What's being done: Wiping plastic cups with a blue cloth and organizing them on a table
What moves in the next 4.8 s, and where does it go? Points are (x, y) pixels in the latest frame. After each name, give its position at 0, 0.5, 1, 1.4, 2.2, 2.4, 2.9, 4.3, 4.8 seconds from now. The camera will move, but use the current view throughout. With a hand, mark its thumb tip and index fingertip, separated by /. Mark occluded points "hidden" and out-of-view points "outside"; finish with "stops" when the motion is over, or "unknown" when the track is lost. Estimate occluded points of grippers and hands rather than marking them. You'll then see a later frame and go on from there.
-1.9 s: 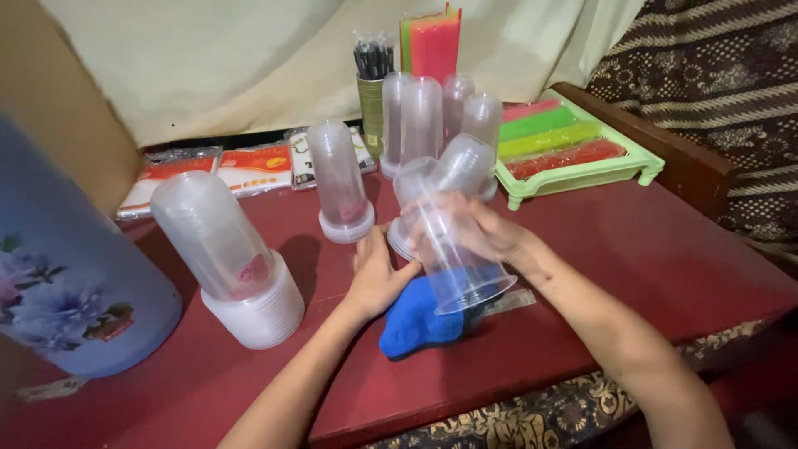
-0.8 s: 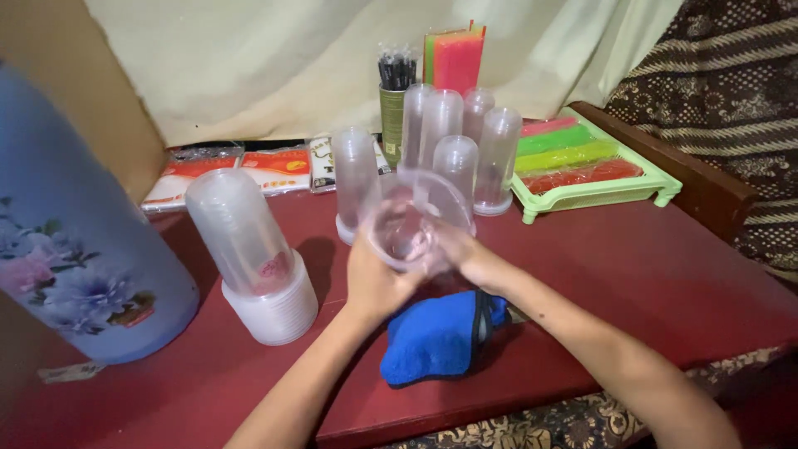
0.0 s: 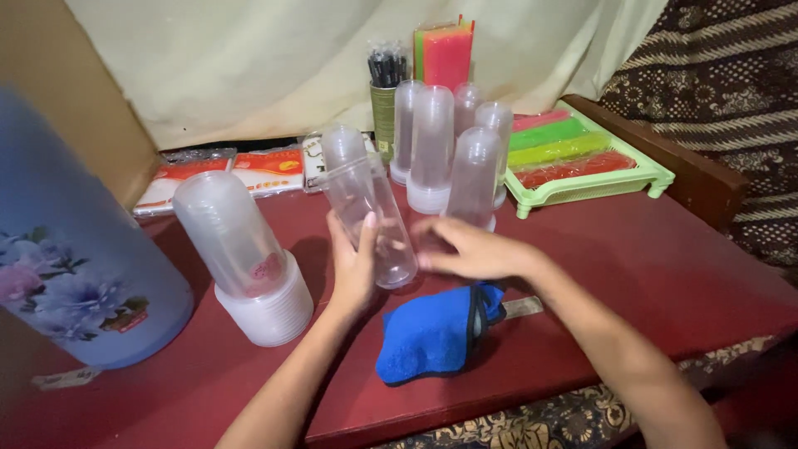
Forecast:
clear plastic cup with pink sticker: (370, 222) (372, 225) (366, 228) (377, 222) (373, 222) (373, 222) (371, 219) (389, 235) (403, 263)
blue cloth with black trim: (434, 332) (455, 328) (411, 218) (425, 229) (429, 247) (433, 250) (437, 216) (411, 279) (433, 225)
left hand: (374, 212)/(347, 197) (355, 214)/(366, 200) (342, 201)/(386, 204) (345, 206)/(402, 202) (336, 204)/(398, 201) (334, 203)/(403, 203) (333, 198)/(392, 202) (374, 217)/(423, 229) (385, 224)/(420, 255)
right hand: (410, 264)/(410, 231) (464, 335)/(425, 324) (410, 255)/(401, 200) (424, 232)/(426, 187) (414, 253)/(401, 214) (416, 273)/(400, 226) (446, 216)/(447, 171) (449, 320)/(403, 272) (448, 238)/(427, 218)

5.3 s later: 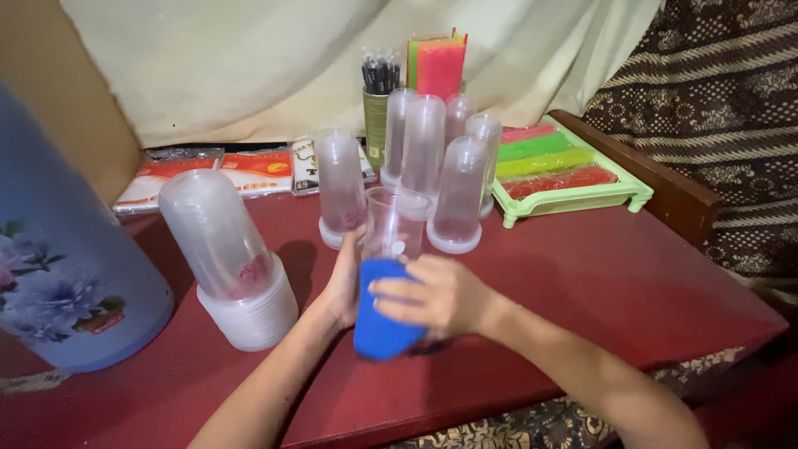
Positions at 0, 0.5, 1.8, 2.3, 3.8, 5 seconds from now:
clear plastic cup with pink sticker: (393, 239) (389, 229) (388, 232) (396, 285) (372, 274) (371, 276)
blue cloth with black trim: (388, 309) (384, 291) (393, 289) (405, 245) (394, 261) (406, 249)
left hand: (366, 225)/(410, 255) (374, 232)/(406, 242) (365, 216)/(406, 242) (387, 223)/(401, 226) (357, 237)/(383, 244) (359, 233)/(387, 242)
right hand: (408, 334)/(377, 308) (401, 321)/(375, 288) (416, 329)/(382, 281) (400, 278)/(396, 234) (394, 294)/(386, 254) (420, 268)/(402, 231)

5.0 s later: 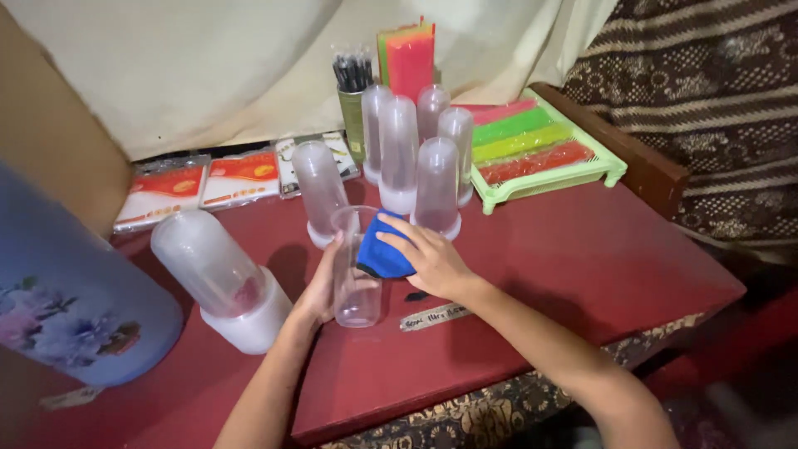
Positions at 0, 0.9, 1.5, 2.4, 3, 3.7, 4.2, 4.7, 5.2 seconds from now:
clear plastic cup with pink sticker: (357, 272) (350, 269) (349, 268) (347, 249) (349, 242) (356, 243) (371, 272) (375, 276) (362, 244)
blue cloth with black trim: (385, 247) (377, 266) (377, 265) (371, 291) (371, 299) (368, 302) (409, 237) (416, 252) (405, 251)
left hand: (341, 234)/(370, 237) (328, 232)/(365, 242) (325, 228)/(367, 236) (325, 228)/(363, 231) (325, 231)/(358, 237) (335, 229)/(370, 241) (352, 234)/(369, 233) (371, 245)/(376, 225) (384, 266)/(351, 212)
right hand: (401, 261)/(379, 233) (387, 282)/(367, 256) (390, 277)/(365, 257) (394, 312)/(360, 282) (392, 321)/(359, 292) (384, 323)/(354, 299) (427, 252)/(405, 224) (423, 232)/(403, 210) (404, 250)/(393, 228)

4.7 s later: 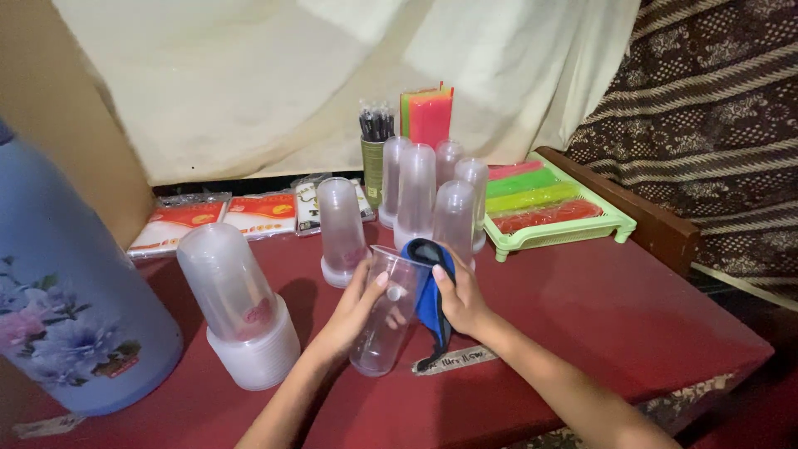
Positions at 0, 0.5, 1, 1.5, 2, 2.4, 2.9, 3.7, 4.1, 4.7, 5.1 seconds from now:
clear plastic cup with pink sticker: (388, 312) (378, 275) (372, 275) (386, 294) (385, 283) (372, 268) (350, 275) (347, 271) (345, 274) (333, 271) (342, 273)
blue cloth with black trim: (431, 287) (421, 282) (412, 283) (414, 278) (430, 290) (432, 302) (396, 342) (395, 326) (397, 331) (404, 312) (394, 340)
left hand: (386, 277)/(391, 260) (398, 299)/(369, 242) (390, 308)/(371, 242) (399, 319)/(391, 261) (396, 311)/(386, 256) (387, 288)/(356, 235) (325, 245)/(324, 240) (303, 249)/(343, 245) (300, 249)/(336, 243) (280, 258)/(297, 229) (290, 255)/(309, 229)
right hand: (440, 266)/(420, 244) (421, 281)/(411, 259) (426, 326)/(402, 298) (421, 277)/(398, 255) (426, 267)/(430, 267) (422, 279)/(436, 285) (393, 353)/(398, 334) (386, 336)/(407, 312) (383, 341)/(408, 317) (409, 315)/(405, 292) (392, 365)/(379, 311)

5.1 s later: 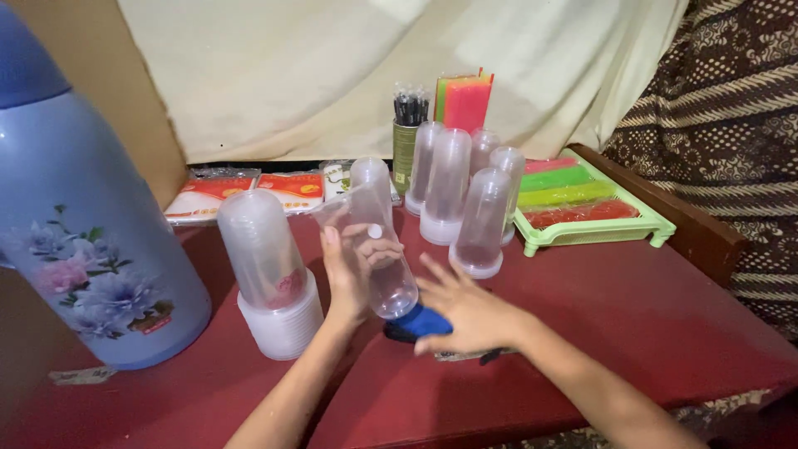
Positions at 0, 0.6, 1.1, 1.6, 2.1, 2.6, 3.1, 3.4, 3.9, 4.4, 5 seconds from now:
clear plastic cup with pink sticker: (372, 256) (460, 218) (436, 215) (441, 275) (466, 221) (448, 222) (457, 253) (445, 251) (427, 248) (417, 249) (437, 230)
blue cloth with black trim: (421, 326) (453, 314) stops
left hand: (324, 233)/(342, 210) (444, 284)/(428, 223) (442, 288)/(417, 234) (432, 286)/(411, 220) (447, 290)/(427, 225) (456, 292)/(443, 247) (455, 291)/(452, 255) (444, 282)/(446, 249) (441, 279)/(402, 224) (424, 256)/(387, 219) (419, 262)/(421, 227)
right hand: (416, 350)/(405, 296) (475, 239)/(445, 228) (433, 271)/(453, 227) (427, 279)/(441, 228) (454, 256)/(429, 252) (491, 230)/(445, 247) (490, 238)/(446, 266) (475, 245)/(442, 275) (454, 255)/(447, 271) (472, 249)/(445, 277) (433, 262)/(449, 214)

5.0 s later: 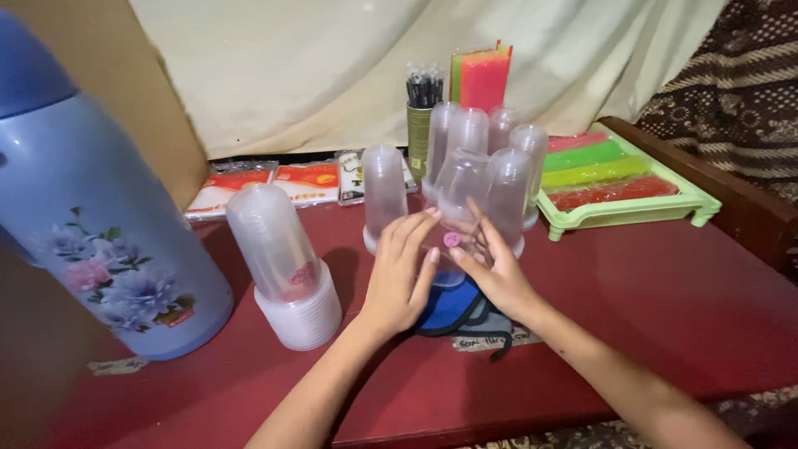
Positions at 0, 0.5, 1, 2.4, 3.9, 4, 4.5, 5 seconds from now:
clear plastic cup with pink sticker: (455, 218) (460, 163) (406, 95) (387, 191) stops
stack of clear plastic cups: (504, 202) (504, 202) (504, 202) (504, 202) (473, 212) (474, 214) (474, 214) (452, 225)
left hand: (437, 252)/(438, 216) (403, 242)/(362, 218) (405, 257)/(360, 223) (404, 249)/(350, 218) (465, 272)/(413, 211) (463, 270)/(410, 206) (434, 245)/(410, 216) (395, 224)/(417, 222)
right hand: (453, 251)/(469, 200) (452, 191)/(484, 152) (398, 137)/(427, 89) (423, 143)/(437, 58) (485, 188)/(497, 183) (486, 189)/(497, 184) (498, 185)/(505, 178) (563, 158)/(563, 160)

